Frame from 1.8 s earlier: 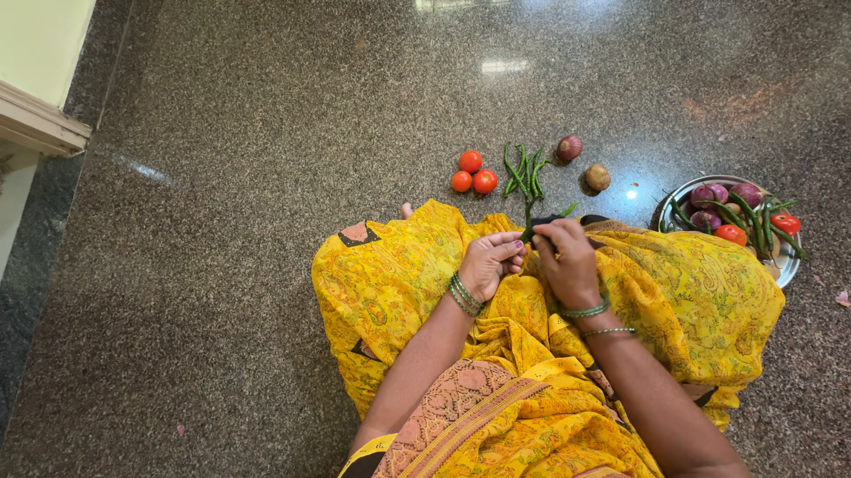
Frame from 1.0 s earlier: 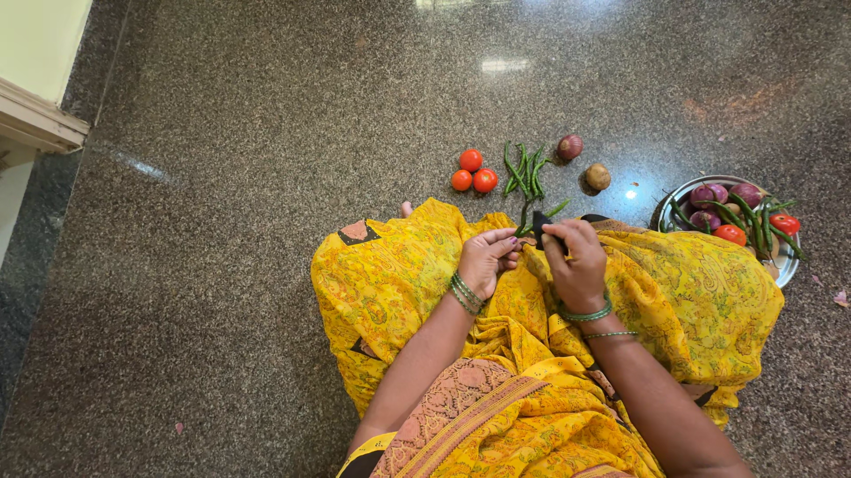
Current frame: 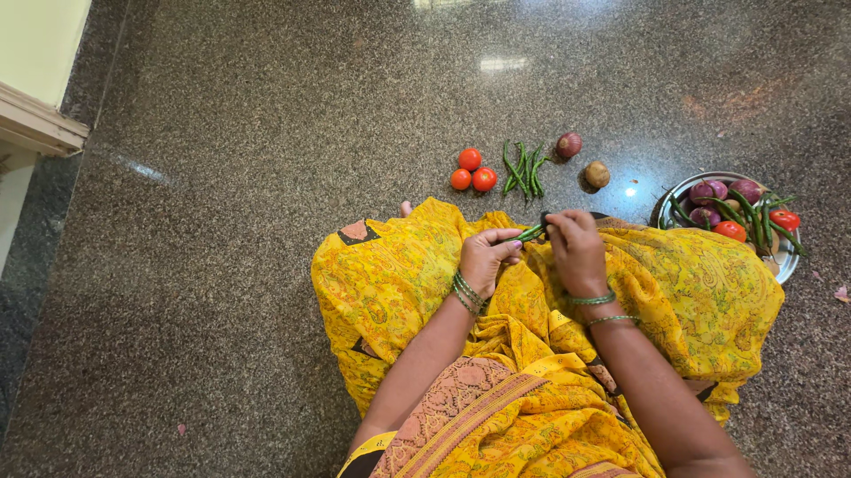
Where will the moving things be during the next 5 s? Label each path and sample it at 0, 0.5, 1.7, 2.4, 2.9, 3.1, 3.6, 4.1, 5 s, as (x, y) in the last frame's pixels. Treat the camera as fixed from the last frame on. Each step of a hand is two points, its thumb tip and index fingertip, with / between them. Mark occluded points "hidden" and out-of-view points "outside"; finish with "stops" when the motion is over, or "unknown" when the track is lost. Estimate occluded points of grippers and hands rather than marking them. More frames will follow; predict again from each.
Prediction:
small black cloth: (547, 220) (534, 224) (536, 225) (549, 221) (550, 242) (530, 262) (556, 216) (550, 184) (752, 240)
small bunch of green chilies: (531, 234) (524, 236) (525, 235) (532, 230) (514, 203) (538, 222) (569, 175) (539, 177) (539, 177)
left hand: (517, 244)/(519, 233) (515, 241)/(518, 232) (516, 242)/(518, 232) (513, 240)/(515, 230) (492, 228)/(491, 218) (513, 240)/(513, 230) (511, 239)/(510, 228) (517, 242)/(518, 235) (525, 258)/(522, 250)
right hand: (548, 227)/(549, 217) (538, 234)/(535, 222) (538, 234)/(537, 222) (553, 226)/(553, 216) (558, 231)/(556, 222) (533, 235)/(524, 229) (551, 192)/(565, 204) (538, 161)/(557, 160) (747, 216)/(756, 210)

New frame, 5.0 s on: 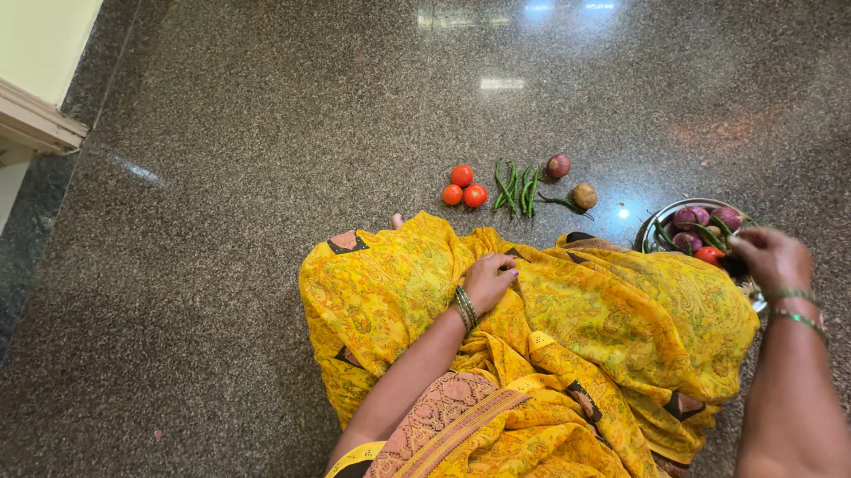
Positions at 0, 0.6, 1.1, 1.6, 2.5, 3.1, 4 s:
small black cloth: (734, 264) (581, 234) (566, 241) (574, 247) (668, 199) hidden hidden
dark green chili: (564, 203) (553, 199) (554, 204) (565, 200) (539, 190) hidden hidden
right hand: (730, 241)/(738, 235) (567, 220)/(567, 209) (563, 232)/(558, 218) (566, 235)/(571, 224) (663, 176)/(667, 167) (726, 269)/(763, 241) (730, 269)/(738, 261)

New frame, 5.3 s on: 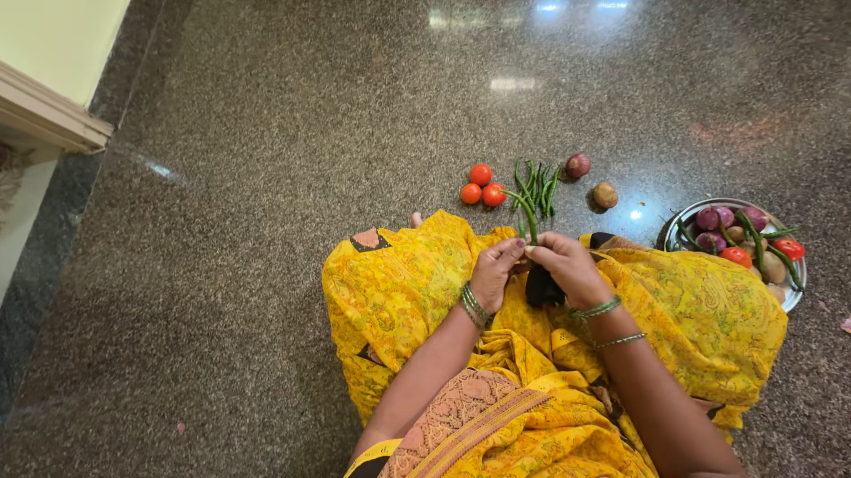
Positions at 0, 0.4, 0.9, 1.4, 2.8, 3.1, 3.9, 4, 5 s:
small black cloth: (543, 285) (540, 282) (526, 287) (542, 268) (533, 230) (541, 225) (540, 237) (531, 237) (544, 231)
pair of long green chilies: (529, 218) (538, 220) (514, 224) (500, 219) (528, 240) (533, 251) (535, 254) (528, 252) (535, 255)
left hand: (519, 243)/(529, 243) (498, 233)/(509, 230) (510, 240)/(517, 235) (505, 239)/(512, 241) (526, 263)/(536, 246) (530, 269)/(538, 240) (532, 272)/(541, 241) (526, 267)/(531, 237) (532, 274)/(544, 245)
right hand: (529, 248)/(523, 250) (536, 245)/(529, 248) (517, 253)/(509, 256) (547, 233)/(541, 233) (530, 248)/(528, 232) (540, 242)/(537, 229) (542, 241)/(540, 230) (534, 248)/(532, 237) (543, 242)/(542, 232)

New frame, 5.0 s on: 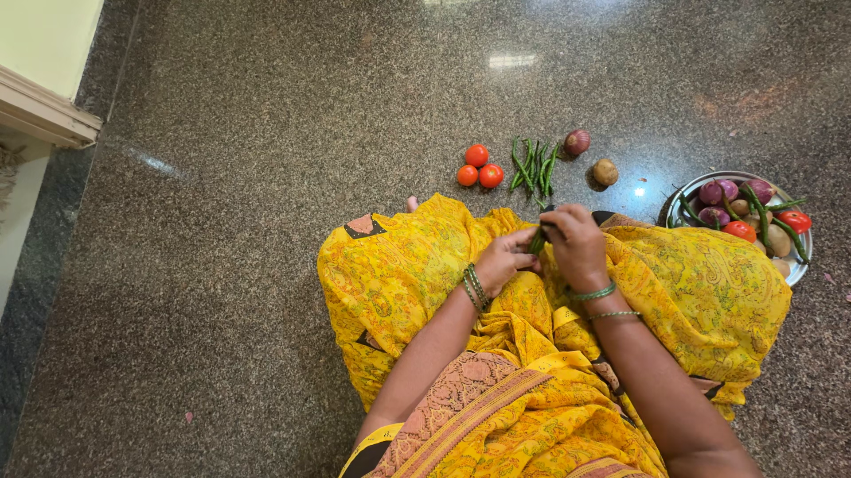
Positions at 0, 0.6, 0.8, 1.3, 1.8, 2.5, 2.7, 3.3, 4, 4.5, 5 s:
small black cloth: (547, 216) (536, 232) (556, 227) (540, 235) (563, 215) (595, 201) (534, 212) (530, 221) (544, 217) stops
pair of long green chilies: (537, 240) (532, 239) (541, 240) (531, 241) (547, 227) (534, 213) (532, 222) (539, 214) (535, 233) stops
left hand: (534, 261)/(546, 230) (528, 256)/(538, 227) (537, 261)/(550, 232) (531, 255)/(543, 226) (534, 240)/(539, 229) (522, 235)/(522, 242) (523, 234)/(524, 241) (523, 237)/(529, 234) (530, 244)/(534, 241) stops
right hand: (546, 227)/(545, 217) (539, 233)/(537, 223) (552, 221)/(553, 213) (541, 226)/(545, 216) (565, 211)/(571, 198) (590, 203)/(604, 190) (540, 231)/(537, 217) (538, 236)/(529, 222) (546, 230)/(540, 218) (541, 236)/(531, 225) (542, 229)/(538, 218)

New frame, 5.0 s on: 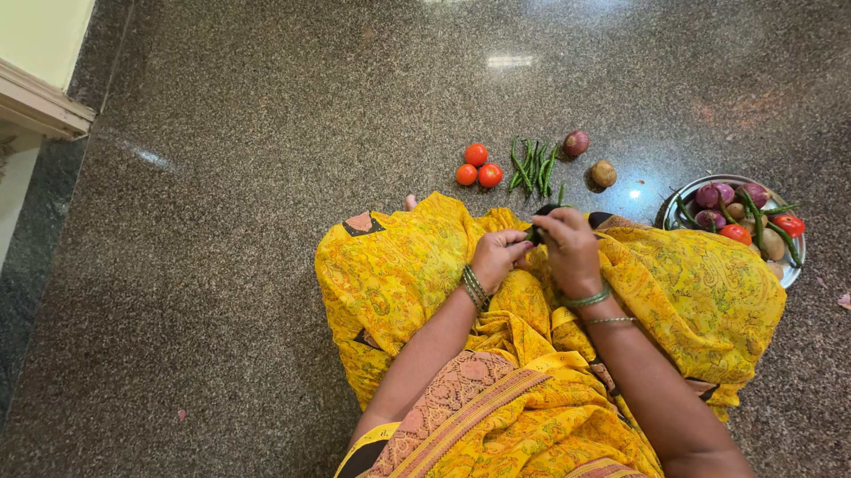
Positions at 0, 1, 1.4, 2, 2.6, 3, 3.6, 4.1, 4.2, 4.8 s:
small black cloth: (543, 219) (558, 214) (549, 221) (541, 230) (531, 228) (546, 227) (590, 203) (552, 218) (545, 218) (539, 214)
pair of long green chilies: (532, 234) (541, 236) (537, 237) (531, 234) (535, 216) (547, 228) (540, 219) (535, 230) stops
right hand: (542, 229)/(538, 218) (557, 222)/(556, 210) (549, 227)/(546, 214) (543, 231)/(540, 221) (546, 225)/(543, 213) (561, 216)/(561, 205) (597, 202)/(606, 190) (557, 219)/(557, 206) (549, 225)/(548, 207) (541, 232)/(537, 212)

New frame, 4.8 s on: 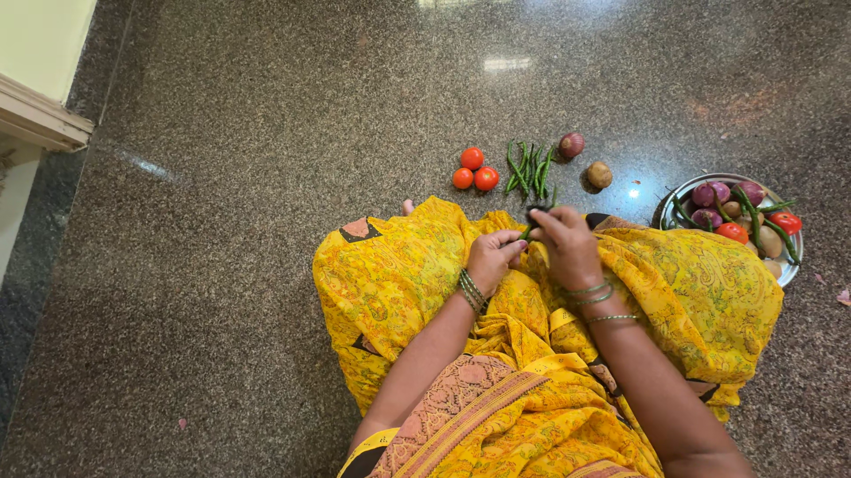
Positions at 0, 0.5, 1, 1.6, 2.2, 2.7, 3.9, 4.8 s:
small black cloth: (537, 215) (548, 217) (554, 219) (585, 208) (551, 227) (567, 221) (581, 207) (533, 223)
pair of long green chilies: (528, 231) (533, 233) (536, 232) (541, 224) (544, 231) (551, 230) (527, 215) (528, 225)
right hand: (539, 233)/(535, 214) (547, 227)/(546, 213) (555, 224)/(552, 211) (595, 204)/(598, 195) (562, 218)/(556, 211) (582, 209)/(580, 207) (601, 204)/(597, 196) (534, 236)/(532, 224)

